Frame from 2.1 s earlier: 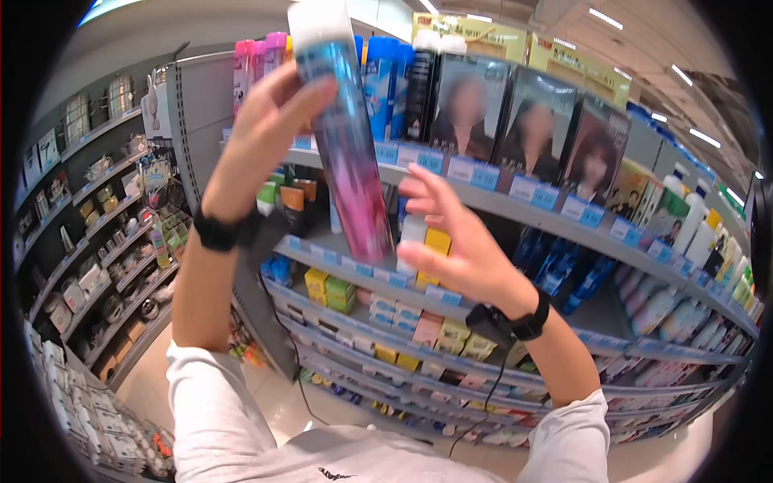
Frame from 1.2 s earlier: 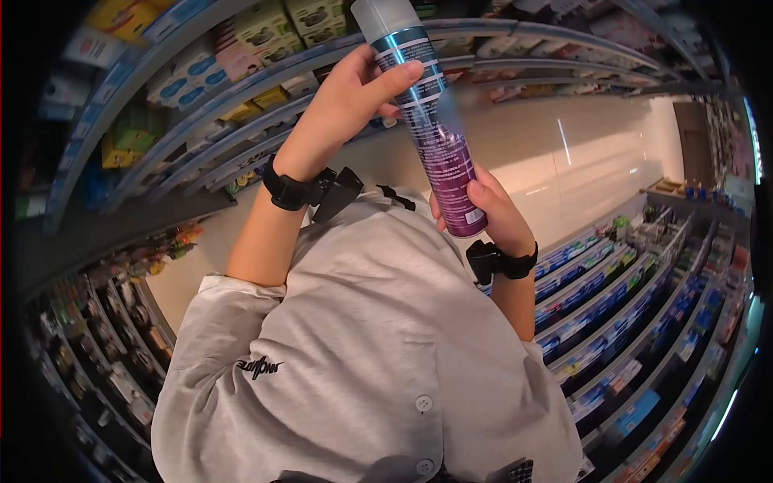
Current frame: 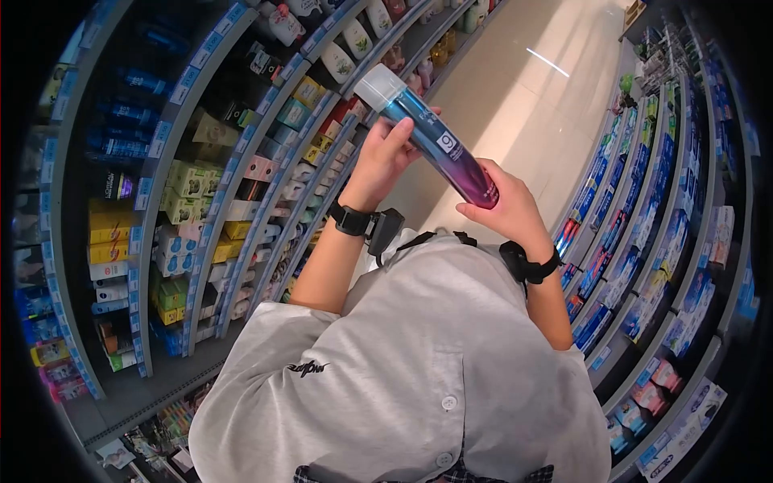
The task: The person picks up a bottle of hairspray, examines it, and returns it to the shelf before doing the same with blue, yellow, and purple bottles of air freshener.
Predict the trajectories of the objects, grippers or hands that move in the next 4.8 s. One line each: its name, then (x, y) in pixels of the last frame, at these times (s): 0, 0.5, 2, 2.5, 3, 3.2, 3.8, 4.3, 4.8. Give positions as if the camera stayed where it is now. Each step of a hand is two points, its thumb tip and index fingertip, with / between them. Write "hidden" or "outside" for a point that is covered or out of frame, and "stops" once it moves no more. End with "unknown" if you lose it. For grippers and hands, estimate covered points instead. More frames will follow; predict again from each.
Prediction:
teal and purple hairspray can: (431, 136) (380, 139) (389, 176) (384, 173) (401, 188) (395, 197) (398, 207) (385, 209) (385, 202)
left hand: (406, 115)/(422, 101) (334, 142)/(351, 88) (342, 138)/(377, 130) (340, 141)/(363, 138) (353, 154)/(375, 144) (369, 161)/(372, 147) (360, 185)/(372, 151) (351, 178)/(364, 162) (341, 183)/(362, 159)
right hand: (461, 208)/(472, 166) (486, 193)/(470, 171) (433, 253)/(419, 213) (431, 251)/(415, 212) (467, 261)/(421, 243) (455, 279)/(414, 253) (461, 291)/(409, 272) (449, 288)/(402, 268) (458, 285)/(407, 252)

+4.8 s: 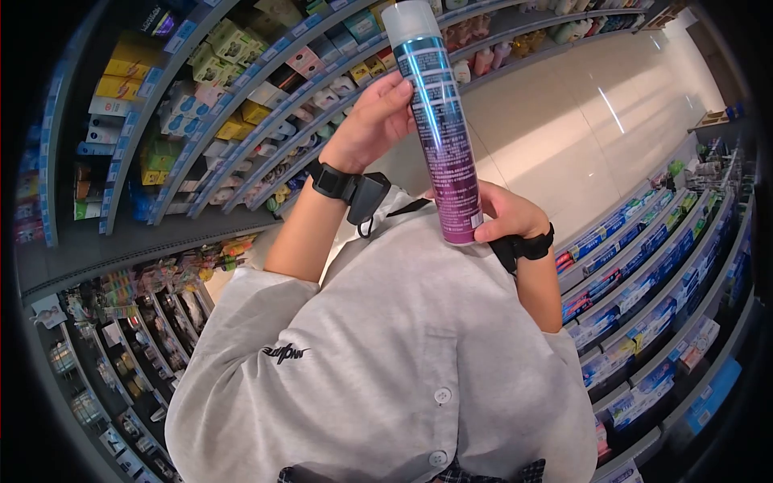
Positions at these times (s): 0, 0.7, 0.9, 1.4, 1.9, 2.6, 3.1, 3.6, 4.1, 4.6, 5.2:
teal and purple hairspray can: (441, 123) (455, 123) (451, 122) (451, 127) (450, 127) (421, 122) (424, 121) (436, 124) (420, 120) (416, 111) (297, 163)
left hand: (407, 80)/(435, 74) (428, 79)/(460, 69) (420, 78)/(458, 66) (419, 86)/(443, 73) (426, 94)/(441, 78) (392, 80)/(422, 75) (395, 71)/(427, 78) (412, 75)/(437, 84) (398, 91)/(426, 70) (391, 80)/(414, 68) (228, 178)/(258, 115)
right hand: (479, 241)/(433, 188) (478, 240)/(449, 179) (467, 245)/(445, 184) (458, 244)/(441, 193) (458, 246)/(439, 197) (466, 190)/(439, 167) (466, 183)/(443, 167) (466, 187)/(447, 166) (467, 199)/(444, 172) (451, 195)/(464, 157) (381, 224)/(363, 189)

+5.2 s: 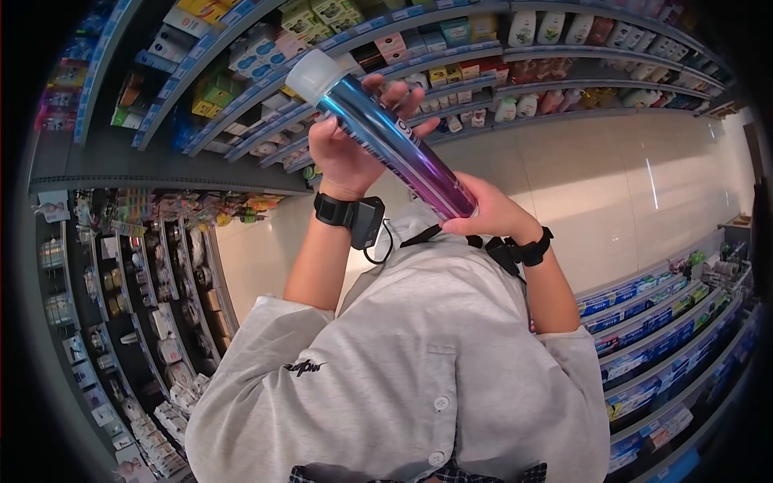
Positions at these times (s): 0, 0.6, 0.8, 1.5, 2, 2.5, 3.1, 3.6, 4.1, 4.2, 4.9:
teal and purple hairspray can: (389, 141) (297, 92) (243, 85) hidden hidden hidden hidden hidden hidden hidden hidden
left hand: (320, 130)/(370, 81) (267, 96)/(296, 65) (238, 116)/(229, 61) unknown
right hand: (444, 227)/(433, 188) (357, 160)/(363, 117) (301, 121)/(290, 87) unknown

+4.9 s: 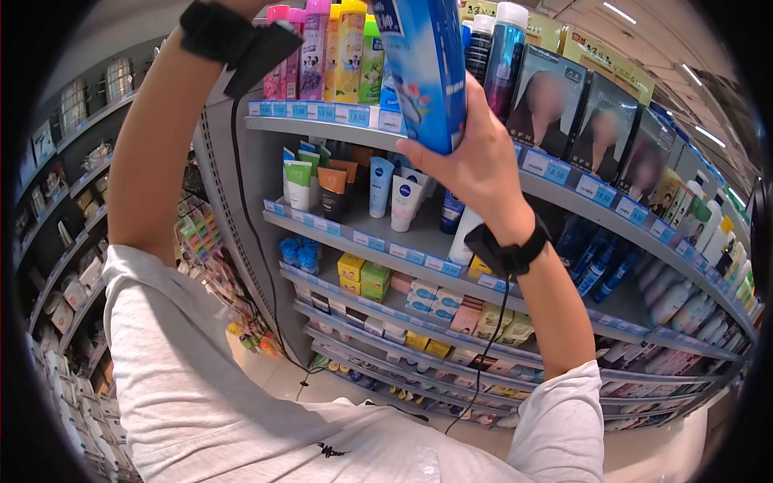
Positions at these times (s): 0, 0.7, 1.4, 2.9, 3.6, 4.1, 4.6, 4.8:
blue air freshener can: (423, 54) (444, 370) (502, 453) (510, 478) (491, 469) (490, 464) stops
left hand: (436, 3)/outside (453, 309)/(465, 305) (535, 409)/(547, 416) (557, 472)/(548, 460) (531, 466)/(539, 451) (526, 451)/(525, 452) (524, 442)/(528, 443) (526, 448)/(531, 446)
right hand: (413, 145)/(453, 76) (448, 409)/(441, 376) (533, 479)/(501, 460) outside outside outside outside outside

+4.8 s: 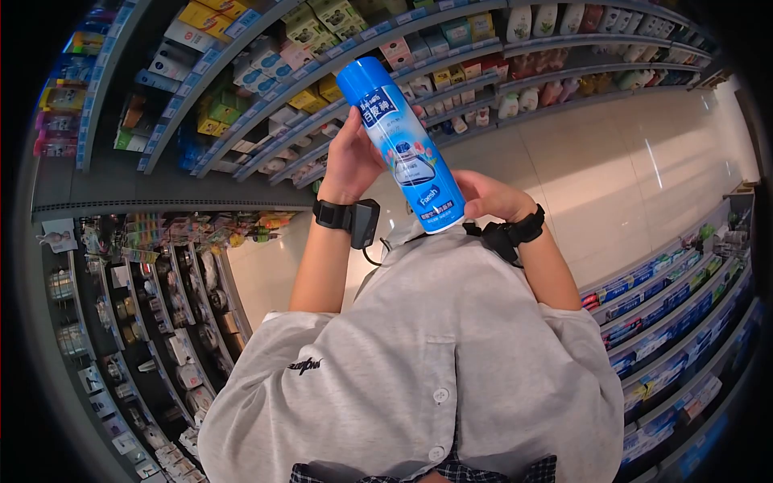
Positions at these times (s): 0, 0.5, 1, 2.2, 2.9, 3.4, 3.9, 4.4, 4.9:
blue air freshener can: (402, 146) (404, 152) (400, 143) (403, 149) (393, 160) (379, 176) (360, 189) (273, 197) (225, 221)
left hand: (351, 102)/(400, 96) (354, 116)/(403, 100) (342, 106)/(387, 94) (337, 116)/(374, 115) (347, 127)/(374, 120) (330, 152)/(371, 119) (296, 157)/(353, 137) (219, 176)/(262, 150) (185, 216)/(214, 188)
right hand: (470, 210)/(421, 182) (465, 230)/(421, 188) (450, 212)/(424, 168) (476, 207)/(424, 191) (459, 231)/(430, 178) (454, 271)/(423, 197) (416, 261)/(394, 207) (328, 255)/(315, 214) (254, 267)/(264, 226)

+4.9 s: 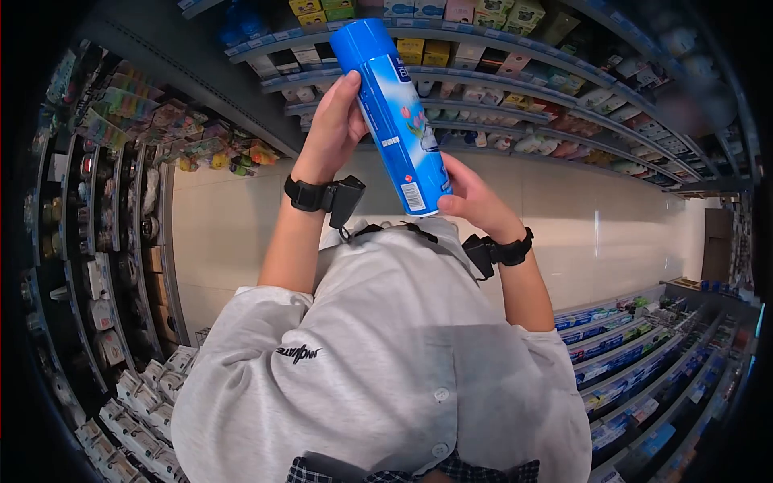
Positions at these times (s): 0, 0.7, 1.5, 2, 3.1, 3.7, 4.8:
blue air freshener can: (395, 118) (316, 128) (345, 116) (341, 128) (326, 133) (333, 127) (327, 143)
left hand: (340, 70)/(389, 68) (253, 96)/(312, 72) (304, 92)/(337, 95) (298, 106)/(330, 105) (290, 116)/(302, 105) (295, 111)/(319, 98) (290, 116)/(324, 113)
right hand: (436, 204)/(418, 156) (355, 206)/(348, 153) (378, 163)/(386, 120) (373, 183)/(377, 129) (381, 204)/(378, 168) (382, 200)/(384, 153) (401, 182)/(379, 202)

